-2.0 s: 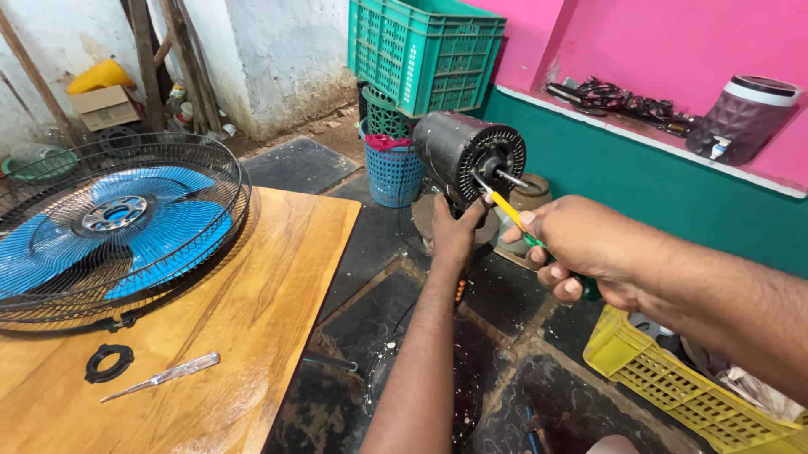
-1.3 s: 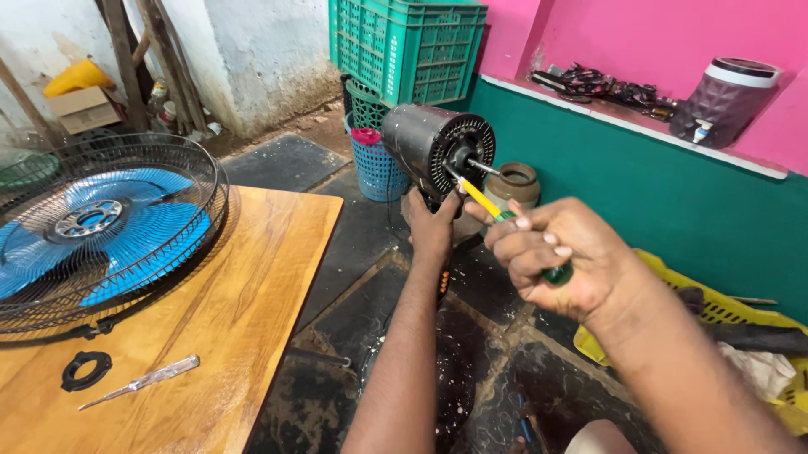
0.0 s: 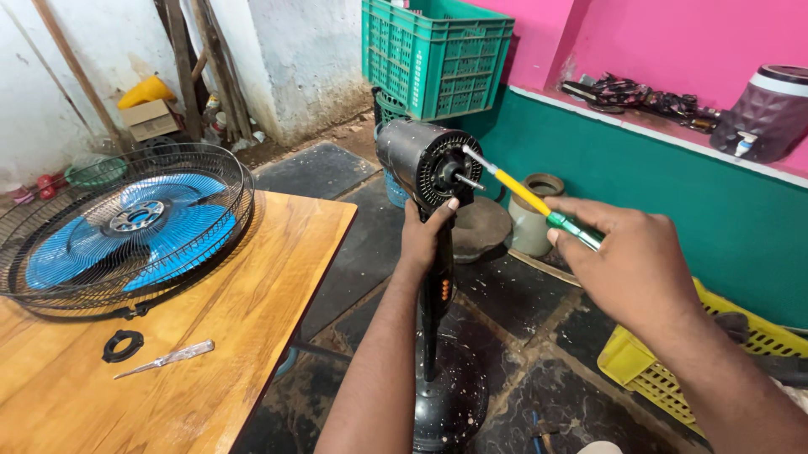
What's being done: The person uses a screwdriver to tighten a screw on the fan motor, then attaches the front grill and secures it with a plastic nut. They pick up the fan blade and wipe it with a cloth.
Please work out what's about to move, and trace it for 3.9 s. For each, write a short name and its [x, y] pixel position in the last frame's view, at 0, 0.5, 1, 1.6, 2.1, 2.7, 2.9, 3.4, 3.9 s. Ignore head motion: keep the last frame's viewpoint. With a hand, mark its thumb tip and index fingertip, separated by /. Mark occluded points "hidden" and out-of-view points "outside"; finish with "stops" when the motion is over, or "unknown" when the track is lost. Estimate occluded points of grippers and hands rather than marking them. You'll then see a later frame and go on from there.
yellow and green screwdriver: [535, 202] [519, 206] [521, 210] [524, 206] [507, 184] [508, 160] [508, 158] [503, 159] [505, 165]
right hand: [552, 235]/[552, 202] [533, 230]/[529, 198] [536, 236]/[532, 205] [542, 235]/[535, 204] [544, 225]/[525, 206] [537, 181]/[541, 172] [539, 166]/[533, 164] [521, 158]/[526, 178] [515, 154]/[511, 188]

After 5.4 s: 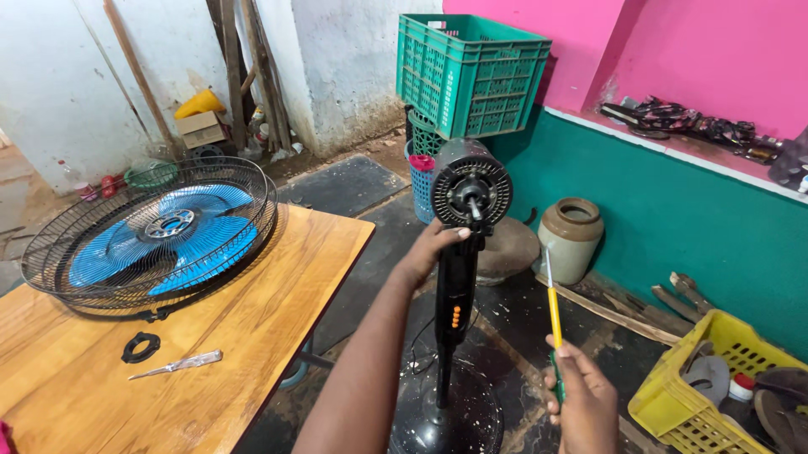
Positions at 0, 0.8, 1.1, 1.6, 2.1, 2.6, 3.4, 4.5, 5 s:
yellow and green screwdriver: [555, 325] [481, 331] [433, 341] [271, 365] [241, 317] [228, 320] [247, 326] stops
black wire fan grill with open hub: [169, 224] [169, 224] [169, 224] [169, 224] [169, 224] [169, 224] [169, 224] [155, 199] [236, 202]
left hand: [463, 233]/[467, 214] [451, 267]/[430, 246] [433, 308]/[440, 312] [236, 316]/[237, 323] [161, 354]/[143, 337] [173, 350]/[136, 334] [173, 346]/[144, 341] [131, 335]/[128, 337] [23, 353]/[116, 296]
right hand: [559, 351]/[549, 338] [486, 372]/[484, 351] [436, 374]/[438, 350] [286, 394]/[292, 368] [262, 327]/[263, 316] [243, 340]/[253, 318] [257, 261]/[276, 289] [258, 242]/[252, 243] [373, 298]/[383, 263]

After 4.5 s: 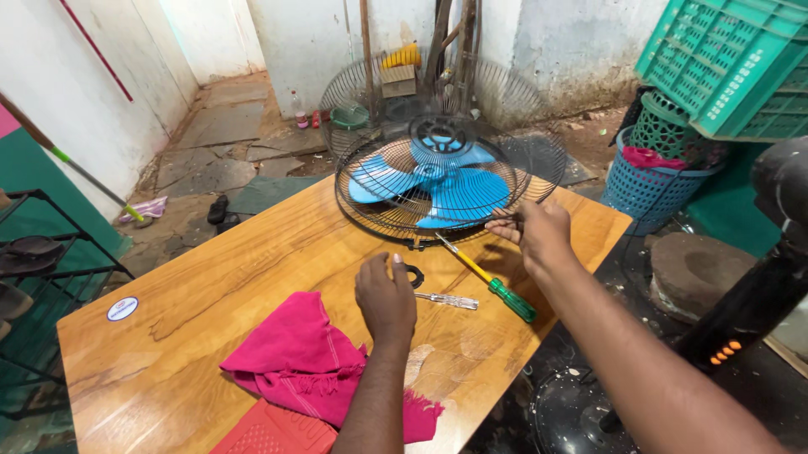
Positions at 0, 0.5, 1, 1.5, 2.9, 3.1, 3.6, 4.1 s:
black wire fan grill with open hub: [439, 136] [568, 160] outside outside outside outside outside outside
left hand: [397, 257]/[387, 257] [356, 249]/[419, 221] [567, 258]/[566, 239] [645, 249]/[650, 235] [670, 205]/[677, 193] [666, 203]/[673, 191] [652, 199]/[649, 201] [654, 203]/[656, 207]
right hand: [519, 204]/[508, 203] [701, 310]/[705, 272] outside outside outside outside outside outside

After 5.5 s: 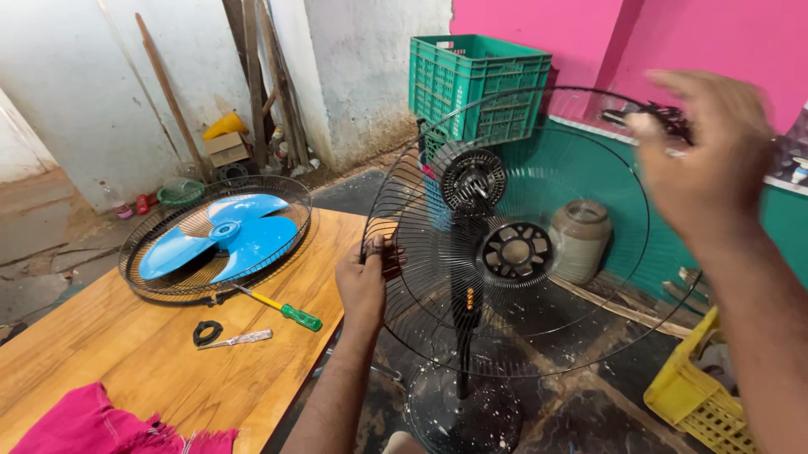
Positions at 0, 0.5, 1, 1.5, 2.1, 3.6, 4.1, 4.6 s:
black wire fan grill with open hub: [516, 252] [484, 207] [479, 182] [476, 180] [476, 184] [571, 161] [598, 216] [506, 278]
left hand: [377, 239]/[391, 245] [356, 236]/[372, 239] [366, 217]/[375, 222] [350, 223]/[377, 220] [352, 229]/[379, 221] [445, 280]/[426, 230] [456, 250]/[456, 233] [403, 175]/[397, 171]
right hand: [649, 132]/[659, 100] [644, 163]/[629, 172] [621, 129]/[605, 143] [609, 123]/[597, 139] [606, 125]/[596, 138] [680, 212]/[662, 217] [482, 320]/[459, 323] [731, 259]/[728, 263]

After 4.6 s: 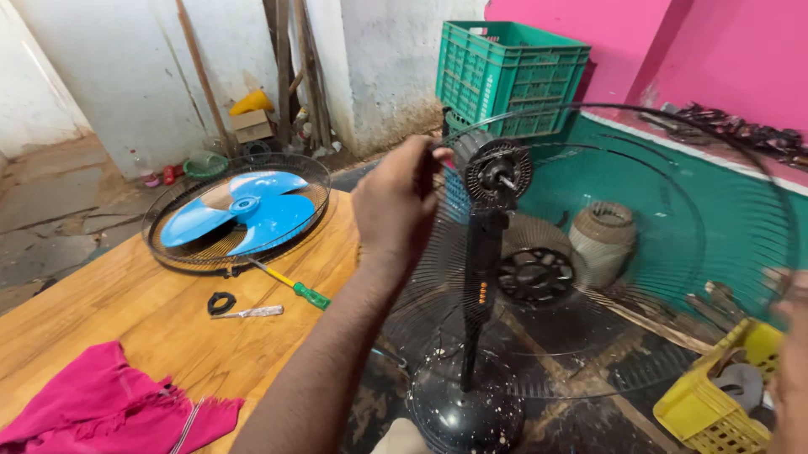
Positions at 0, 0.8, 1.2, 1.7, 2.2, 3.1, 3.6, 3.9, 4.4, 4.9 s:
black wire fan grill with open hub: [534, 275] [510, 185] [512, 171] [509, 170] [510, 170] [511, 168] [509, 165] [505, 168] [511, 169] [512, 171]
left hand: [437, 155]/[431, 150] [387, 165]/[395, 153] [392, 139]/[402, 131] [389, 139]/[398, 133] [391, 139]/[399, 137] [390, 139]/[388, 133] [388, 138]/[388, 132] [388, 141]/[389, 136] [397, 142]/[381, 136] [306, 264]/[294, 254]
right hand: [788, 276]/[780, 279] [646, 180]/[638, 187] [640, 178]/[628, 186] [637, 172]/[628, 179] [634, 176]/[634, 177] [630, 171]/[627, 176] [627, 166]/[620, 179] [620, 167]/[617, 183] [624, 182]/[658, 187] [603, 248]/[611, 248]

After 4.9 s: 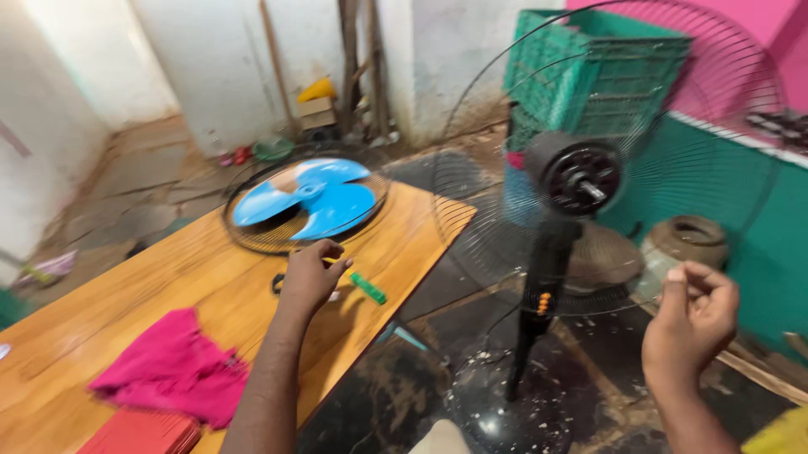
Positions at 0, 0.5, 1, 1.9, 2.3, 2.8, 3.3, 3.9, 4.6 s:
black wire fan grill with open hub: [585, 178] [585, 178] [585, 178] [585, 178] [585, 178] [585, 178] [585, 178] [569, 178] [567, 176]
black plastic ring nut: [278, 284] [278, 284] [281, 297] [281, 274] [335, 283] [500, 349] [612, 267] [570, 186] [569, 185]
left hand: [349, 263]/[339, 251] [326, 319]/[315, 295] [278, 296]/[276, 295] [279, 281]/[277, 276] [339, 299]/[340, 287] [503, 365]/[503, 332] [485, 258]/[440, 244] [446, 239]/[447, 238] [452, 137]/[429, 104]
right hand: [673, 275]/[683, 276] [526, 324]/[523, 322] [324, 380]/[322, 362] [330, 389]/[323, 375] [399, 354]/[399, 325] [497, 375]/[511, 315] [579, 273]/[609, 245] [546, 200]/[579, 172] [553, 204]/[571, 167]

